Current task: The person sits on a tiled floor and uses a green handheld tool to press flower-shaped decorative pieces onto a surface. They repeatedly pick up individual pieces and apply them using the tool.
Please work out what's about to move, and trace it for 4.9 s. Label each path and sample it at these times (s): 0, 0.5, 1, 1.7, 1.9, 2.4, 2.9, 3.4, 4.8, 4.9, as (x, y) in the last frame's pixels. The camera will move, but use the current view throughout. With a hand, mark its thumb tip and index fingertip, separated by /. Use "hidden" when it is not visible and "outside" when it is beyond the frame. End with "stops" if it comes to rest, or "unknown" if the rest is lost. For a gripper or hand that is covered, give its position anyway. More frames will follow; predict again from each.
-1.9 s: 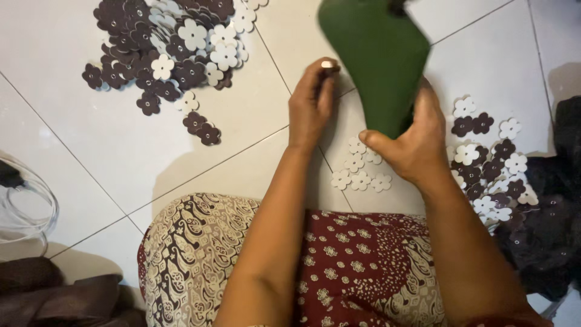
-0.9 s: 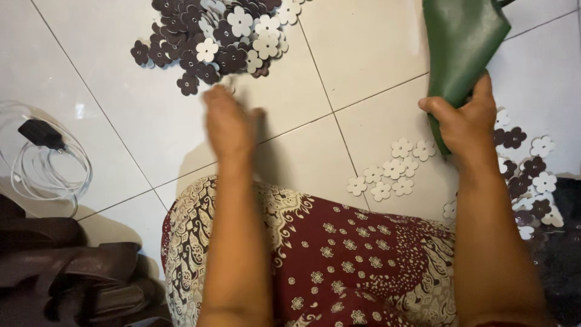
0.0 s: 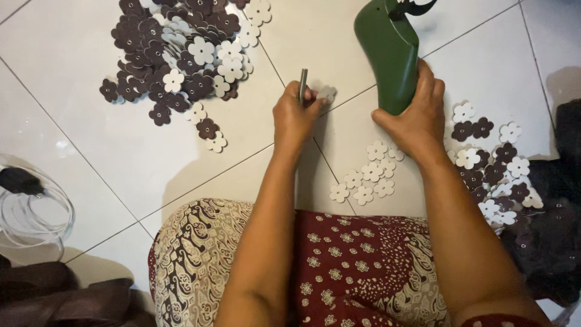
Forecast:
green shoe last: (389, 53) (383, 62) (382, 64) (380, 68) (381, 67) (379, 66) (366, 74) (392, 64) (391, 68) (390, 69)
metal punch rod: (302, 87) (286, 82) (302, 85) (303, 86) (310, 84) (335, 84) (333, 81) (313, 77) (182, 114) (183, 116)
white-backed flower cutout: (325, 95) (364, 156) stops
left hand: (327, 99)/(309, 101) (297, 86)/(291, 71) (310, 84)/(303, 68) (312, 86)/(305, 73) (319, 89)/(315, 76) (331, 94)/(334, 79) (331, 92)/(332, 76) (319, 83)/(316, 67) (210, 130)/(191, 136) (209, 133)/(193, 140)
right hand: (378, 116)/(423, 58) (372, 121)/(415, 62) (373, 119)/(414, 60) (373, 122)/(413, 61) (374, 121)/(413, 60) (372, 125)/(415, 64) (369, 138)/(407, 71) (372, 124)/(405, 73) (383, 116)/(420, 55) (383, 117)/(420, 56)

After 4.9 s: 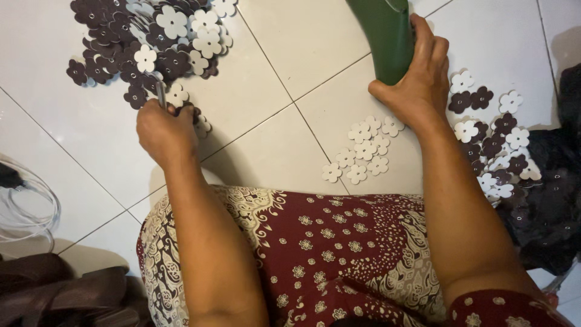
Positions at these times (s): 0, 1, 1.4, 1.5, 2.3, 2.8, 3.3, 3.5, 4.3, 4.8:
green shoe last: (384, 33) (379, 27) (378, 26) (378, 27) (379, 26) (379, 27) (380, 24) (369, 22) (338, 43) (378, 15)
metal punch rod: (161, 94) (292, 67) (254, 60) (267, 54) (280, 54) (285, 53) (314, 56) (315, 55) (280, 48) (258, 44)
brown and white flower cutout: (189, 114) (306, 60) (307, 69) stops
left hand: (191, 112)/(174, 119) (300, 63)/(293, 70) (281, 60)/(270, 48) (281, 58)/(273, 37) (295, 52)/(285, 33) (300, 56)/(293, 37) (314, 64)/(315, 50) (314, 66)/(315, 49) (314, 64)/(313, 52) (272, 46)/(271, 34)
right hand: (377, 88)/(417, 15) (373, 86)/(413, 13) (374, 87)/(413, 14) (372, 87)/(412, 14) (372, 85)/(414, 10) (374, 83)/(414, 10) (375, 81)/(415, 4) (357, 102)/(396, 25) (358, 115)/(380, 26) (371, 79)/(410, 8)

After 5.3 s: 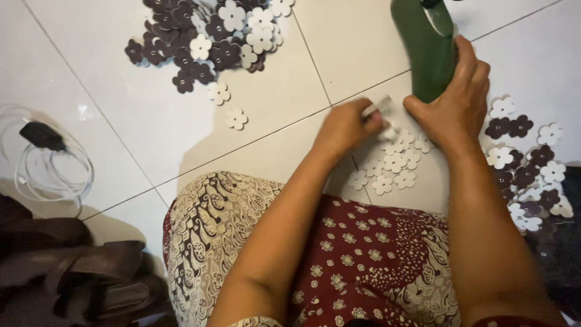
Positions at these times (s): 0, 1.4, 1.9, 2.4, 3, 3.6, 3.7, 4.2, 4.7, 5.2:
green shoe last: (427, 47) (425, 57) (426, 54) (426, 55) (426, 55) (427, 57) (429, 57) (401, 66) (441, 54) (439, 45)
metal punch rod: (375, 107) (299, 83) (312, 47) (334, 58) (337, 59) (359, 63) (360, 62) (353, 61) (347, 59) (347, 65)
brown and white flower cutout: (389, 130) (399, 146) (399, 146) (399, 146) (399, 146) (399, 146) (399, 146) hidden hidden hidden
white flower cutout: (236, 119) (330, 98) (359, 76) (359, 76) (359, 76) (359, 76) (359, 76) (359, 76) (359, 76) (360, 71)
left hand: (381, 118)/(375, 113) (319, 100)/(306, 100) (322, 56)/(324, 38) (345, 57)/(340, 37) (348, 61)/(343, 43) (358, 78)/(361, 57) (358, 78)/(360, 58) (352, 82)/(359, 57) (351, 68)/(349, 50) (361, 77)/(347, 65)
right hand: (411, 101)/(463, 37) (410, 106)/(461, 42) (411, 104)/(462, 41) (413, 105)/(465, 42) (411, 106)/(464, 41) (413, 107)/(465, 43) (409, 115)/(467, 49) (402, 142)/(454, 56) (409, 122)/(439, 72) (418, 107)/(477, 43)

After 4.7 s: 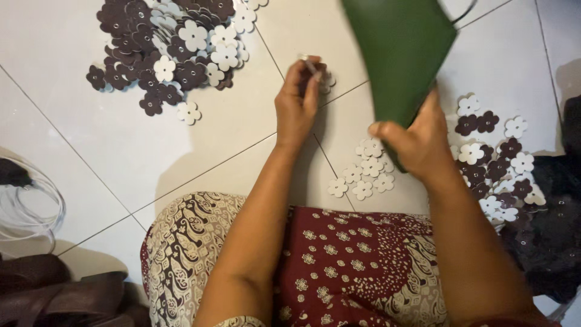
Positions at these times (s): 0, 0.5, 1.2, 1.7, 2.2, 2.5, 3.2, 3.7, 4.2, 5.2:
green shoe last: (399, 56) (400, 47) (397, 52) (397, 59) (396, 59) (397, 59) (398, 64) (398, 65) (399, 66) (361, 86)
metal punch rod: (311, 67) (313, 73) (149, 96) (183, 107) (277, 78) (297, 70) (306, 71) (307, 71) (310, 71) hidden
white flower cutout: (326, 82) (326, 78) (376, 148) (376, 148) (376, 148) (376, 148) (376, 148) (376, 148) (376, 148) hidden
white flower cutout: (189, 113) (189, 113) (194, 115) (223, 123) (328, 87) stops
left hand: (316, 75)/(313, 58) (328, 84)/(313, 72) (188, 99)/(161, 99) (216, 117)/(199, 125) (306, 81)/(293, 77) (314, 77)/(305, 52) (329, 74)/(317, 53) (329, 75)/(317, 52) (330, 77)/(319, 55) (336, 88)/(337, 64)
right hand: (377, 125)/(401, 74) (387, 108)/(435, 42) (386, 104)/(431, 44) (384, 106)/(429, 46) (384, 105)/(430, 44) (384, 104)/(430, 43) (386, 105)/(432, 45) (385, 106)/(433, 43) (388, 106)/(433, 46) (378, 153)/(407, 72)

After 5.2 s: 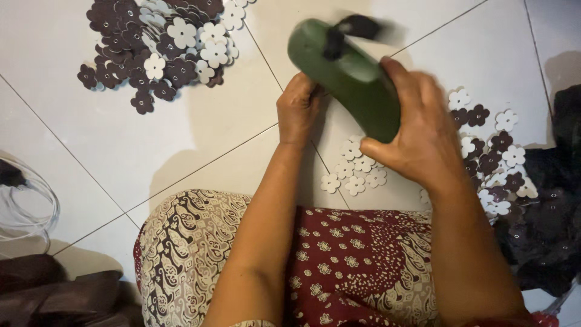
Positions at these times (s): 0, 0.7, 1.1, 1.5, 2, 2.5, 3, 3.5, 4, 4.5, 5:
green shoe last: (350, 77) (372, 57) (421, 45) (408, 49) (387, 82) (361, 68) (370, 54) (370, 57) stops
metal punch rod: hidden (315, 61) (290, 65) (315, 72) (259, 65) (209, 36) (167, 25) (283, 68) (290, 68) (278, 57) (280, 61)
white flower cutout: (213, 53) (213, 53) (213, 53) (213, 53) (213, 53) (209, 50) (205, 47) (306, 88) (305, 90) (303, 82) (303, 82)
left hand: (327, 81)/(326, 57) (320, 73)/(316, 52) (298, 71)/(297, 62) (328, 86)/(313, 86) (264, 76)/(252, 70) (216, 60)/(199, 48) (205, 57)/(176, 62) (300, 87)/(282, 93) (297, 86)/(288, 86) (285, 61)/(289, 51) (289, 67)/(290, 54)
right hand: (368, 144)/(394, 62) (366, 134)/(388, 71) (413, 88)/(388, 78) (404, 103)/(377, 81) (398, 115)/(361, 99) (359, 110)/(352, 94) (369, 89)/(349, 87) (373, 91)/(350, 90) stops

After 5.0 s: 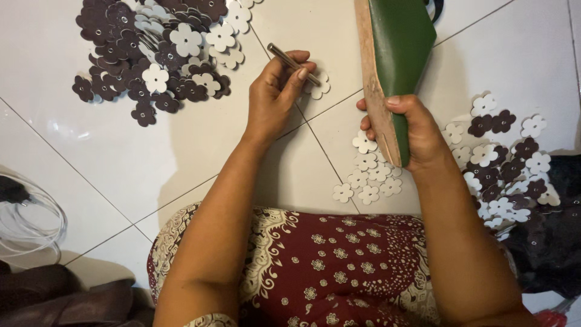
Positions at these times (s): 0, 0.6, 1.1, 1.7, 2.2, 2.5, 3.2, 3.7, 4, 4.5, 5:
green shoe last: (394, 62) (394, 62) (394, 62) (394, 62) (389, 61) (375, 88) (350, 89) (441, 43) (442, 34) (424, 42) (420, 43)
metal punch rod: (294, 64) (298, 66) (298, 65) (305, 71) (328, 80) (318, 73) (298, 59) (283, 48) (351, 110) (223, 33) (318, 72)
white flower cutout: (318, 84) (318, 84) (318, 84) (318, 84) (318, 84) (318, 84) (318, 84) (318, 84) (349, 126) (344, 128) (344, 128)
left hand: (305, 71)/(305, 56) (309, 73)/(309, 59) (308, 71)/(309, 58) (314, 80)/(317, 61) (322, 90)/(333, 66) (315, 90)/(324, 70) (313, 92)/(323, 71) (284, 67)/(283, 54) (334, 111)/(340, 101) (229, 49)/(214, 28) (308, 83)/(311, 66)
right hand: (393, 99)/(366, 95) (393, 99)/(366, 95) (392, 99)/(367, 93) (391, 99)/(366, 95) (368, 129)/(392, 81) (362, 165)/(401, 99) (360, 160)/(399, 90) (410, 109)/(417, 84) (406, 101)/(416, 76) (396, 101)/(408, 74) (393, 104)/(406, 73)

